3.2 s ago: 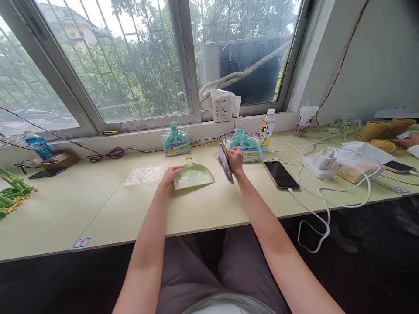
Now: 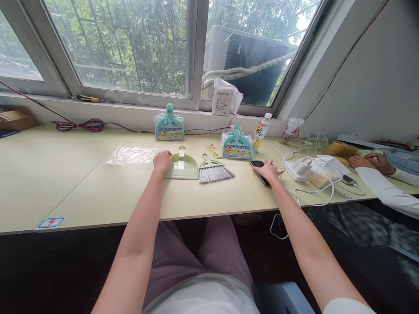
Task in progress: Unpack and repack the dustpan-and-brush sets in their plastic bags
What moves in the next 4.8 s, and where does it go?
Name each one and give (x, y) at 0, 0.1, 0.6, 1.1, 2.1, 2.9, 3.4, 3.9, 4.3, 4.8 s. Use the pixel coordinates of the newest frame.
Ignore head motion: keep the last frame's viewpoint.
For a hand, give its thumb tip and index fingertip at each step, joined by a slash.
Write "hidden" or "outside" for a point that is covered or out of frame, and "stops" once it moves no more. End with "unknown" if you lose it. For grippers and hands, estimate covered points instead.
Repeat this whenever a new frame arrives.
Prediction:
black smartphone: (262, 173) (262, 173) (262, 173) (262, 173) (261, 185) (243, 198) (240, 198) (232, 201) stops
right hand: (253, 167)/(265, 162) (253, 167)/(265, 162) (258, 158)/(259, 159) (267, 158)/(265, 163) (255, 187)/(261, 170) (243, 212)/(251, 183) (240, 210)/(249, 182) (232, 212)/(237, 185) stops

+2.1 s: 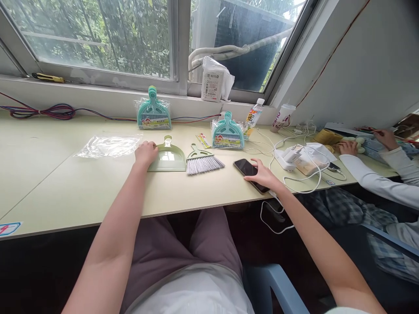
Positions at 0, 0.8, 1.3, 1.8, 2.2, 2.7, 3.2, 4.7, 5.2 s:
black smartphone: (251, 174) (232, 189) (228, 189) (219, 192) (218, 193) (219, 192) (219, 192) (220, 197) (219, 197)
left hand: (156, 148)/(156, 147) (158, 148)/(156, 146) (158, 149)/(157, 146) (160, 148)/(158, 146) (160, 149)/(158, 146) (160, 148)/(158, 146) (206, 155)/(204, 158) (212, 172)/(216, 173) (213, 172)/(215, 174)
right hand: (244, 177)/(250, 159) (231, 204)/(239, 175) (228, 202)/(237, 174) (219, 204)/(225, 177) (217, 204)/(224, 178) (216, 204)/(225, 177) (216, 204)/(227, 177) (234, 217)/(233, 179) (222, 195)/(232, 171)

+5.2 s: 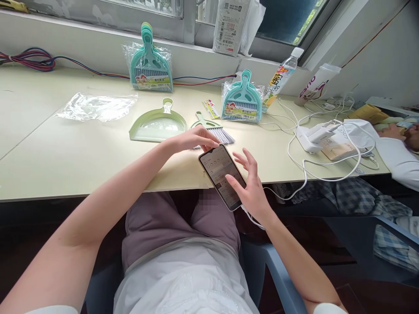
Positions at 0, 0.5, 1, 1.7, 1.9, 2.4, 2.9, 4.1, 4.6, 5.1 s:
light green dustpan: (160, 125) (160, 125) (160, 125) (160, 125) (160, 125) (160, 125) (160, 125) (169, 129) (196, 135) (182, 132)
green hand brush with grey bristles: (213, 129) (213, 129) (213, 129) (213, 129) (213, 129) (213, 129) (213, 129) (211, 135) (196, 132) (183, 129)
black smartphone: (224, 177) (224, 178) (224, 178) (217, 169) (217, 168) (219, 166) (260, 147) (277, 140) stops
left hand: (220, 147)/(222, 150) (218, 147)/(221, 151) (218, 147)/(220, 151) (217, 148)/(220, 151) (216, 148)/(220, 152) (216, 148)/(220, 151) (169, 110)/(170, 105) (152, 116)/(152, 116) (186, 116)/(183, 118) (181, 117)/(177, 122)
right hand: (229, 176)/(244, 147) (236, 205)/(241, 160) (224, 178)/(238, 146) (205, 179)/(228, 147) (207, 179)/(227, 151) (212, 177)/(224, 158) (250, 144)/(264, 131) (200, 127)/(205, 125) (190, 117)/(195, 118) (214, 123)/(210, 112)

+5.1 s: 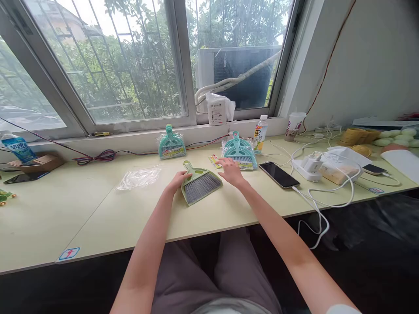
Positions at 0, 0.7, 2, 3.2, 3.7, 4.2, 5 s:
stack of bagged teal dustpan sets: (238, 152) (236, 147) (233, 146) (232, 144) (212, 136) (213, 137) (211, 139)
left hand: (195, 173)/(193, 176) (195, 174)/(191, 178) (192, 174)/(190, 173) (228, 150)/(224, 148) (208, 144)/(204, 138) unknown
right hand: (221, 172)/(216, 164) (238, 156)/(239, 150) (238, 156)/(251, 148) (234, 155)/(248, 145) (221, 144)/(227, 136) (221, 146)/(227, 138) (220, 148)/(225, 143)

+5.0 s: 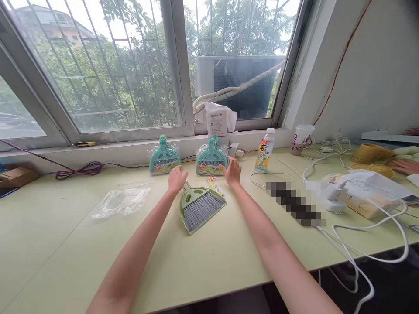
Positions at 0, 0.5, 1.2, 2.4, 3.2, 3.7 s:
left hand: (187, 173)/(183, 168) (182, 180)/(184, 181) (182, 181)/(186, 184) (183, 184)/(185, 190) stops
right hand: (221, 166)/(227, 160) (217, 175)/(215, 174) (221, 170)/(216, 160) (216, 176)/(214, 170) (218, 171)/(219, 161) (220, 173)/(219, 164)

